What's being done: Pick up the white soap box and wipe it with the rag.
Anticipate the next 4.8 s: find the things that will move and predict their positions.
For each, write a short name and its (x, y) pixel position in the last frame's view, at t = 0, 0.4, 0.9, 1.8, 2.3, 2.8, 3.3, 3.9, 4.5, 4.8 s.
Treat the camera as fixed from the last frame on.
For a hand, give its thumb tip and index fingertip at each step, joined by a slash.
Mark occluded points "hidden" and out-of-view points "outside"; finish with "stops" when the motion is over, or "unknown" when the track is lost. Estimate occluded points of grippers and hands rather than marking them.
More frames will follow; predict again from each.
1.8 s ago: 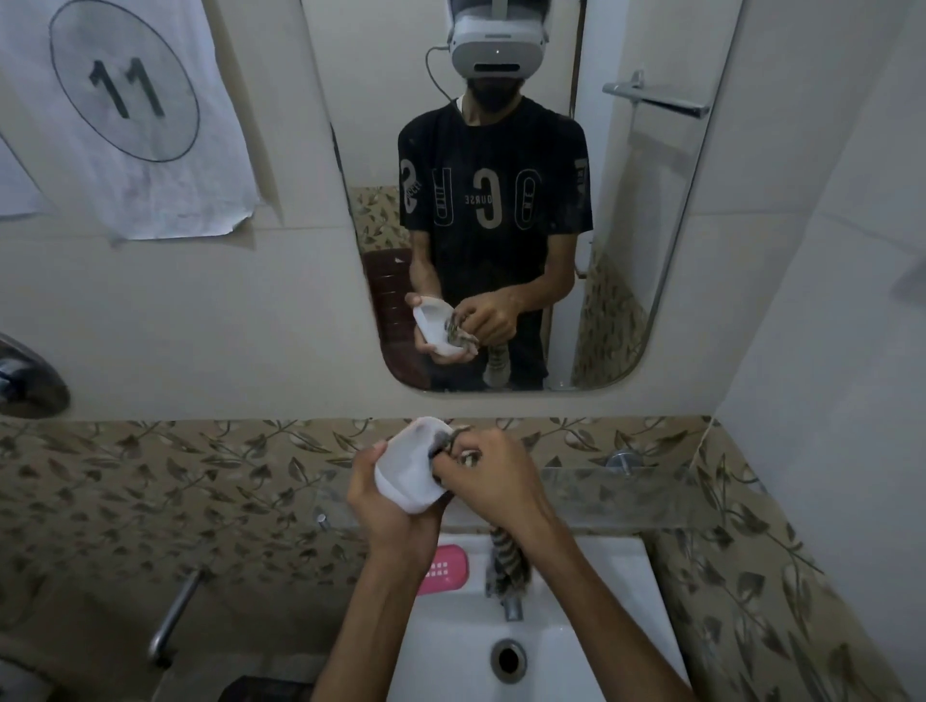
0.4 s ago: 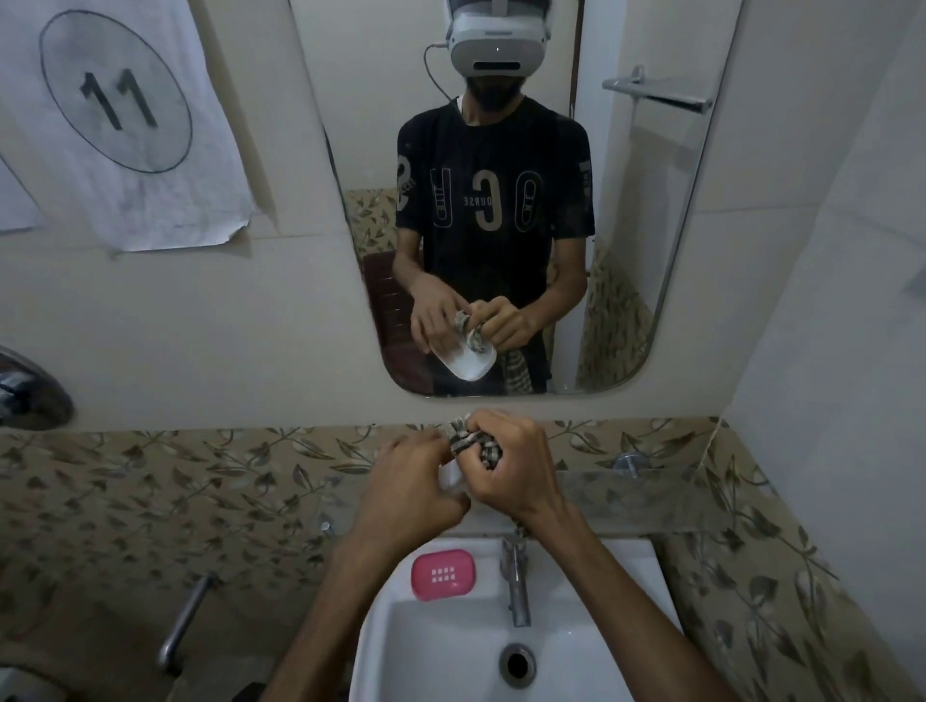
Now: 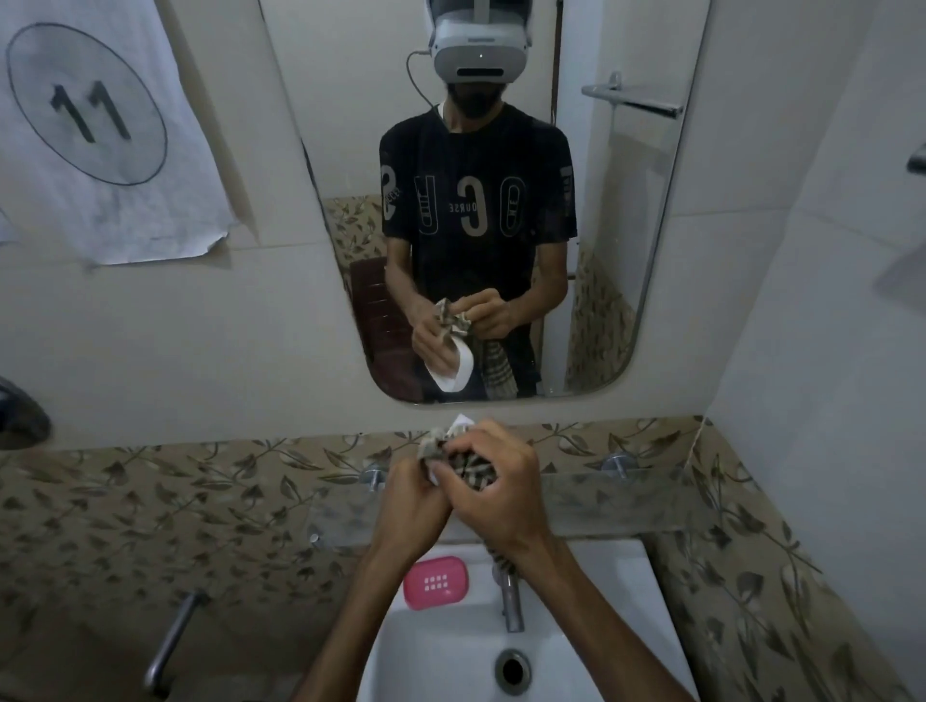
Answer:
white soap box lid: (451, 441) (444, 470) (447, 468) (447, 480) (434, 480) (460, 476) (465, 488) (451, 474) (449, 504) (441, 479)
checkered rag: (469, 468) (489, 442) (490, 490) (484, 507) (483, 503) (517, 503) (505, 484) (501, 502) (460, 435) (498, 525)
left hand: (459, 471)/(479, 469) (464, 483)/(482, 472) (469, 505)/(470, 494) (468, 485)/(481, 462) (469, 500)/(463, 464) (478, 491)/(484, 466) (483, 518)/(494, 480) (419, 445)/(457, 435) (415, 460)/(453, 453) (394, 453)/(436, 443)
right hand: (438, 455)/(452, 450) (453, 427)/(467, 438) (475, 414)/(478, 434) (456, 425)/(472, 438) (465, 435)/(476, 452) (478, 430)/(482, 442) (478, 409)/(493, 426) (474, 412)/(489, 435) (435, 416)/(454, 433) (449, 440)/(448, 461)

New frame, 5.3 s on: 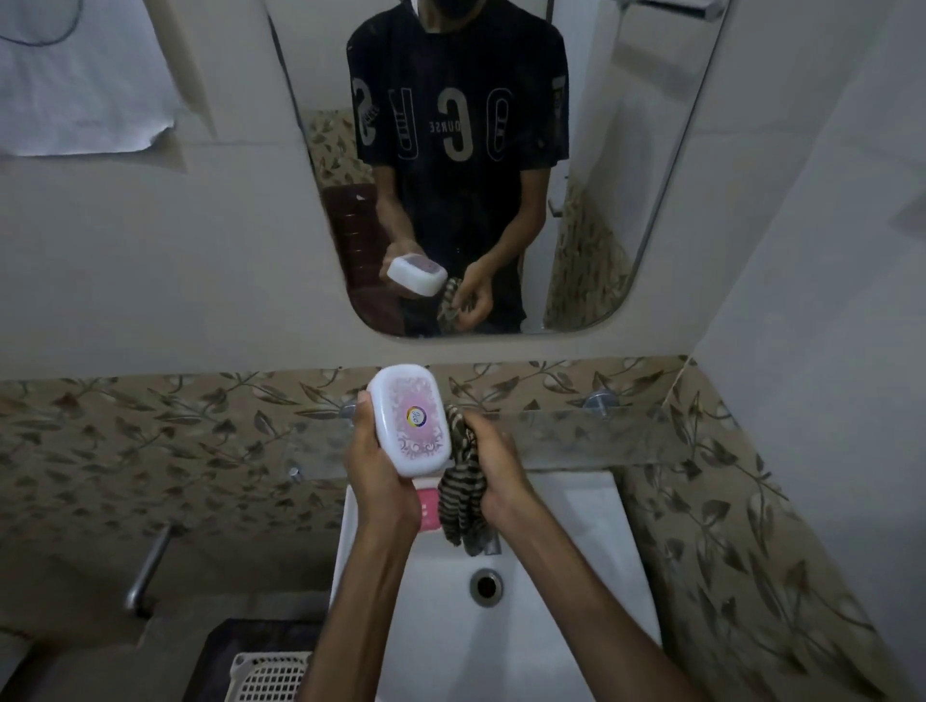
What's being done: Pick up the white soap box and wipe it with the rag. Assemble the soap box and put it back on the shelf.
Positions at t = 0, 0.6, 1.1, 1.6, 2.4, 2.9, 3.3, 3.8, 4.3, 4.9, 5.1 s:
white soap box lid: (411, 420) (445, 518) (480, 558) (483, 552) (496, 540) (407, 538) (352, 550) (361, 544) (362, 563) (381, 538) (400, 533)
pink soap box base: (428, 510) (428, 510) (428, 510) (428, 510) (428, 510) (428, 510) (428, 510) (428, 510) (360, 486) (376, 512) (395, 507)
checkered rag: (463, 485) (547, 546) (578, 498) (557, 507) (555, 499) stops
left hand: (368, 396)/(405, 391) (426, 493)/(441, 493) (465, 533)/(491, 532) (464, 529)/(488, 524) (511, 542)/(509, 529) (416, 545)/(404, 521) (384, 561)/(359, 534) (389, 551)/(368, 534) (388, 578)/(362, 556) (412, 569)/(412, 515) (434, 560)/(430, 504)
right hand: (450, 414)/(437, 428) (560, 500)/(548, 499) (602, 487)/(595, 482) (589, 493)/(589, 503) (497, 531)/(493, 523) (431, 540)/(435, 525) (366, 526)/(363, 527) (383, 516)/(379, 520) (403, 530)/(404, 482) (405, 563)/(394, 506) (415, 551)/(406, 493)

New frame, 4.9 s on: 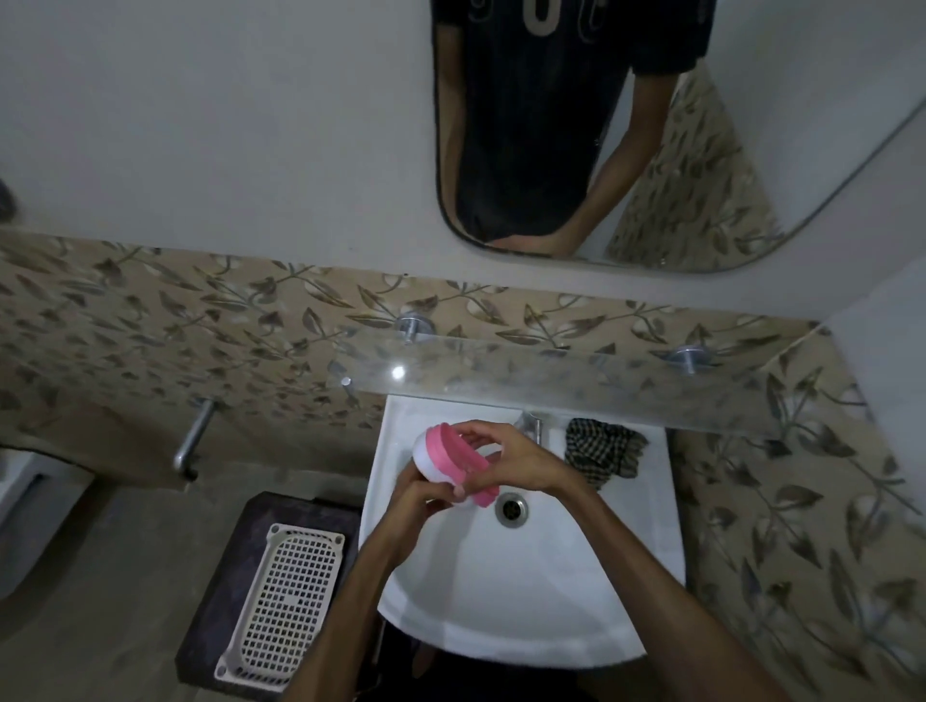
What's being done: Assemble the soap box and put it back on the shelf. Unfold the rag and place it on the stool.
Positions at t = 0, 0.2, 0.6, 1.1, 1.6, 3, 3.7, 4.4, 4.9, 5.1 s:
white soap box lid: (430, 462) (452, 462) (471, 455) hidden hidden hidden hidden hidden hidden hidden
pink soap box base: (463, 463) (480, 456) (498, 450) (506, 445) (543, 388) (560, 374) stops
checkered rag: (603, 449) (603, 449) (603, 449) (603, 449) (603, 449) (603, 449) (606, 451) (618, 482) (607, 504) (595, 503)
left hand: (460, 498)/(463, 444) (485, 495)/(485, 437) (516, 482)/(503, 435) (490, 419)/(511, 417) (507, 370)/(522, 358) (560, 401)/(543, 355) (547, 545)/(567, 538) (584, 530)/(574, 495) (569, 541)/(571, 510) (538, 524)/(545, 504)
right hand: (455, 492)/(446, 432) (470, 485)/(463, 423) (493, 485)/(485, 423) (495, 483)/(501, 404) (581, 379)/(573, 358) (649, 420)/(638, 400) (603, 453)/(613, 433) (634, 453)/(632, 458) (637, 473)/(633, 468) (639, 473)/(636, 469)

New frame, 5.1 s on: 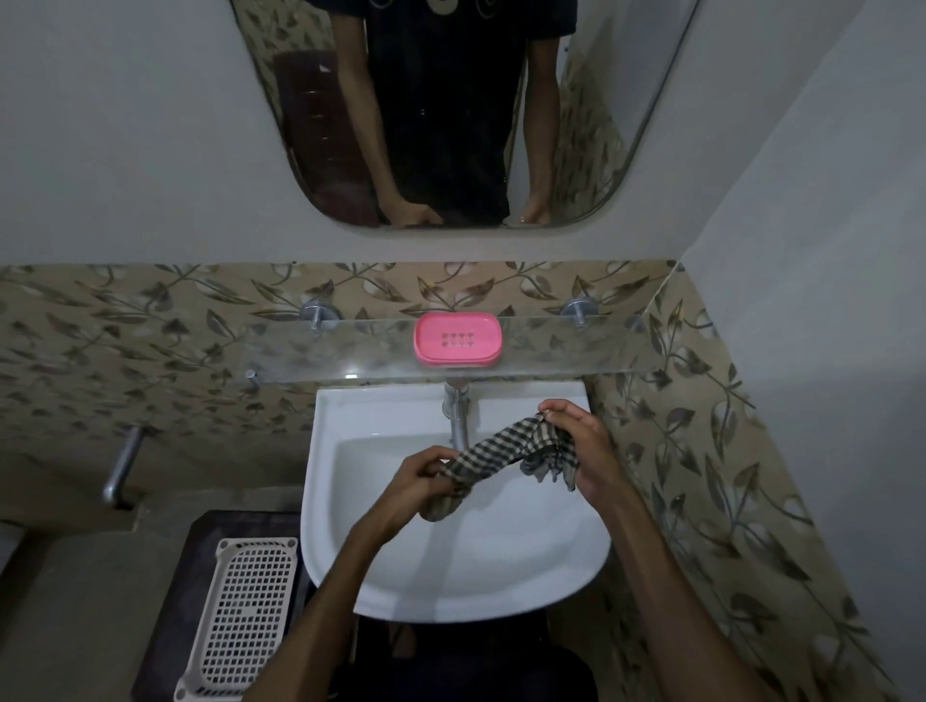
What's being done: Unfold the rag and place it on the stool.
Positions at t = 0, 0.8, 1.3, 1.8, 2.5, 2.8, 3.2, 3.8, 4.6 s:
checkered rag: (505, 453) (487, 490) (473, 489) (496, 508) (492, 496) (498, 490) (499, 473) (478, 466) (313, 513)
left hand: (454, 481)/(462, 462) (483, 447)/(517, 424) (416, 437)/(448, 424) (437, 453)/(428, 464) (422, 446)/(425, 448) (406, 453)/(418, 460) (387, 451)/(395, 456) (414, 514)/(415, 501) (281, 531)/(293, 524)
right hand: (542, 420)/(535, 415) (486, 442)/(460, 439) (502, 470)/(492, 463) (513, 496)/(502, 480) (503, 492)/(523, 501) (549, 501)/(547, 489) (552, 458)/(539, 445) (522, 415)/(510, 383) (385, 434)/(376, 422)

